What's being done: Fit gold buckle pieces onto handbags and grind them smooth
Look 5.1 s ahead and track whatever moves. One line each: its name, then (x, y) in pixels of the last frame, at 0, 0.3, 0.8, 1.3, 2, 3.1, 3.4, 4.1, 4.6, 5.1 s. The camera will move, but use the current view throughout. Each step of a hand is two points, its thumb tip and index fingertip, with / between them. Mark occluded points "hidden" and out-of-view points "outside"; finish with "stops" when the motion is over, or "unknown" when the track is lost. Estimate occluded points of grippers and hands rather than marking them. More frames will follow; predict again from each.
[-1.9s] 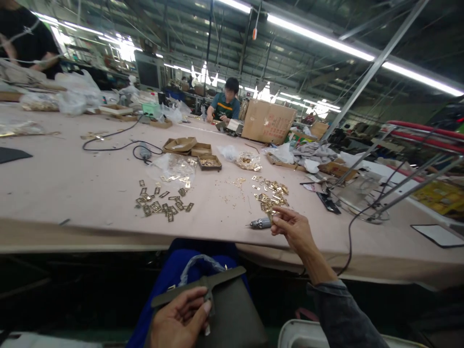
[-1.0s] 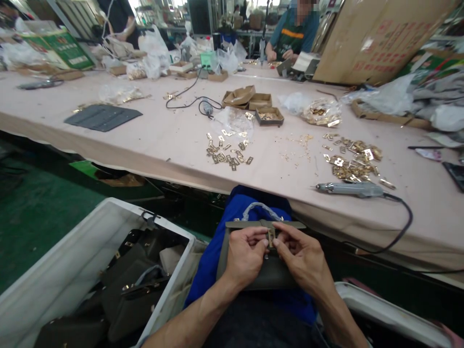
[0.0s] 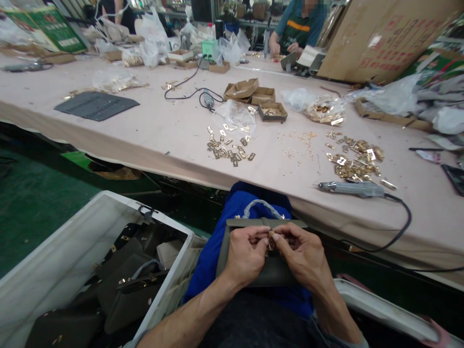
olive-gray handbag: (266, 257) (266, 257) (264, 259) (265, 257) (268, 260) (270, 263) (269, 262) (268, 261) (279, 264) (275, 257)
gold buckle front piece: (271, 239) (271, 239) (270, 240) (271, 239) (273, 248) (273, 250) (273, 250) (269, 245) (278, 220) (275, 213)
left hand: (271, 240)/(273, 229) (270, 241)/(274, 231) (269, 233)/(262, 234) (270, 237)/(265, 238) (280, 240)/(271, 245) (283, 243)/(270, 247) (281, 242)/(270, 247) (277, 238)/(267, 242) (281, 227)/(279, 218) (278, 215)/(275, 212)
right hand: (273, 235)/(272, 235) (272, 233)/(272, 235) (270, 236)/(271, 237) (272, 241)/(274, 257) (271, 251)/(270, 267) (272, 257)/(277, 260) (272, 257)/(272, 258) (279, 258)/(265, 250) (279, 215)/(277, 221) (276, 206)/(272, 208)

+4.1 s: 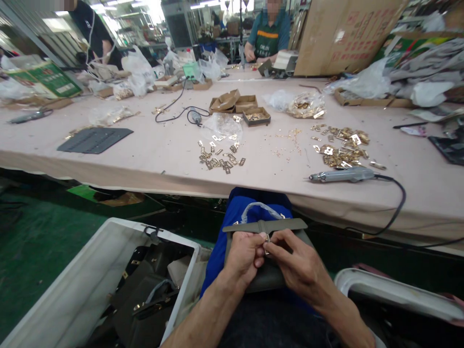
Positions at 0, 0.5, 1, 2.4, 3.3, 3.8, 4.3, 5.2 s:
olive-gray handbag: (267, 259) (276, 260) (274, 254) (267, 235) (263, 234) (266, 239) (271, 252) (268, 252)
gold buckle front piece: (266, 244) (270, 218) (268, 211) (266, 218) (262, 215) (263, 218) (264, 209) (262, 213)
gold buckle backing plate: (241, 161) (241, 161) (241, 161) (241, 161) (240, 166) (245, 168) (269, 207) (263, 214)
left hand: (271, 235)/(265, 241) (273, 224)/(272, 216) (271, 213)/(269, 211) (268, 217)/(265, 217) (263, 215)/(264, 218) (260, 214)/(265, 217) (263, 210)/(266, 208) (266, 211)/(272, 210)
right hand: (277, 254)/(262, 249) (270, 213)/(270, 219) (268, 204)/(266, 208) (250, 163)/(249, 159) (245, 167)/(240, 167) (246, 168)/(240, 166) (267, 198)/(268, 195) (263, 204)/(263, 203)

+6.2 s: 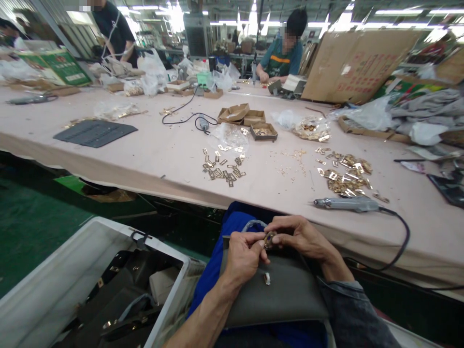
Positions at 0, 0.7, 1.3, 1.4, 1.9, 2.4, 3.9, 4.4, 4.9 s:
gray corded rotary tool: (348, 204) (348, 204) (348, 204) (348, 204) (348, 204) (348, 204) (348, 204) (346, 204) (372, 202)
gold buckle front piece: (268, 241) (269, 243) (267, 240) (267, 241) (266, 240) (268, 237) (264, 234) stops
gold buckle backing plate: (268, 241) (269, 243) (267, 240) (267, 241) (266, 240) (269, 237) (264, 234) stops
right hand: (274, 241)/(266, 234) (273, 242)/(267, 242) (271, 241)/(265, 242) (270, 241)/(265, 241) (271, 241)/(265, 236) (271, 240)/(264, 233) (268, 229)/(259, 228) (338, 190)/(374, 203) (359, 195)/(363, 196)

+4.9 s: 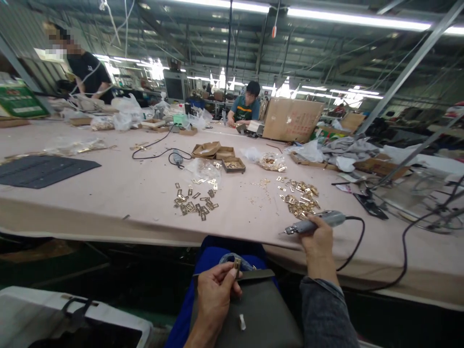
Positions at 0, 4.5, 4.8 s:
gray corded rotary tool: (317, 222) (292, 191) (298, 202)
right hand: (308, 217)/(311, 218) (289, 178)/(292, 184) (289, 192)/(294, 195)

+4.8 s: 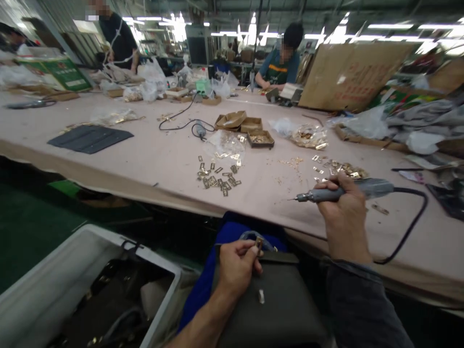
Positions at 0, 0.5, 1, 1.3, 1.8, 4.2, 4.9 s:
olive-gray handbag: (267, 300) (265, 311) (263, 310) (263, 312) (263, 293) hidden hidden
gray corded rotary tool: (347, 191) (336, 237) (324, 238) (315, 239) (288, 258) (314, 167) (317, 165)
left hand: (258, 248)/(260, 251) (258, 254)/(262, 258) (257, 256)/(262, 257) (256, 256)/(262, 258) (260, 260)/(260, 273) unknown
right hand: (333, 177)/(340, 181) (311, 216)/(322, 218) (295, 219)/(304, 221) (279, 225)/(288, 225) (249, 275)/(255, 268) (312, 152)/(315, 160) (315, 154)/(319, 159)

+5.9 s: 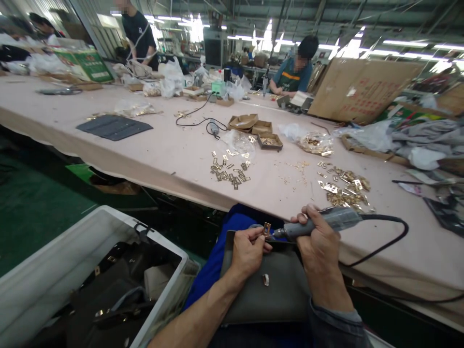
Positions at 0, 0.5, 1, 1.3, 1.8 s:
gray corded rotary tool: (321, 223) (319, 223) (320, 224) (313, 229) (287, 222)
left hand: (266, 235)/(270, 229) (264, 235)/(269, 229) (266, 234)/(270, 233) (267, 235)/(272, 235) (265, 240)/(271, 240)
right hand: (308, 205)/(314, 208) (304, 205)/(311, 207) (302, 206)/(309, 209) (288, 211)/(292, 214) (257, 225)/(264, 223)

